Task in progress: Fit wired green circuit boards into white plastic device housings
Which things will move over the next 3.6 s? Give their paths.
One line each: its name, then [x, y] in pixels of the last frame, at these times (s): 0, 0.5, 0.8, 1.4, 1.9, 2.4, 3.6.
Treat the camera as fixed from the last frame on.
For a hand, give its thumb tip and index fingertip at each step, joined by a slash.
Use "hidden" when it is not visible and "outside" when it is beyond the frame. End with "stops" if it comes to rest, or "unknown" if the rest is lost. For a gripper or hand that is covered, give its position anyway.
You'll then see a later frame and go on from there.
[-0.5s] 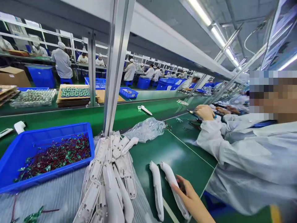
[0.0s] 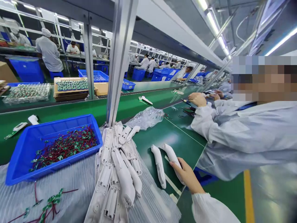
white plastic housing: [174, 162] [197, 173] [207, 183] [202, 189] [179, 184] [179, 184] [172, 173]
white plastic housing: [159, 165] [159, 165] [161, 174] [149, 138] [109, 163] [97, 181] [103, 163]
right hand: [171, 161]/[172, 161] [193, 170]/[185, 165] [204, 182]/[196, 177] [200, 192]/[192, 188] [178, 187]/[171, 184] [177, 184]/[171, 182] [167, 171]/[164, 164]

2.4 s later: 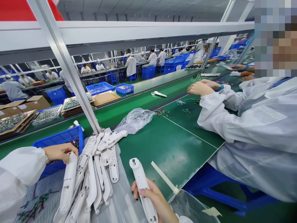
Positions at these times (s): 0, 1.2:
white plastic housing: [143, 190] [140, 178]
white plastic housing: [69, 181] [82, 167]
left hand: [66, 158]/[76, 162] [52, 186]/[48, 186]
right hand: [139, 189]/[135, 187] [135, 175]/[136, 167]

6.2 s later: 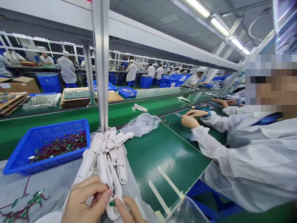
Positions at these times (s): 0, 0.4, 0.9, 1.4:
wired green circuit board: hidden hidden [35, 190] [28, 192]

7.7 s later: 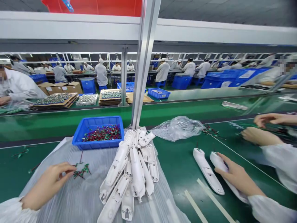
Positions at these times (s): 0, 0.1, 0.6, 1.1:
wired green circuit board: [80, 170] [80, 170] [84, 167] [89, 159]
left hand: [76, 171]/[79, 172] [75, 172]/[78, 174] [87, 164]/[85, 167] [92, 160]/[89, 159]
right hand: [214, 163]/[213, 151] [210, 163]/[212, 152] [175, 176]/[170, 168] [147, 166]/[150, 154]

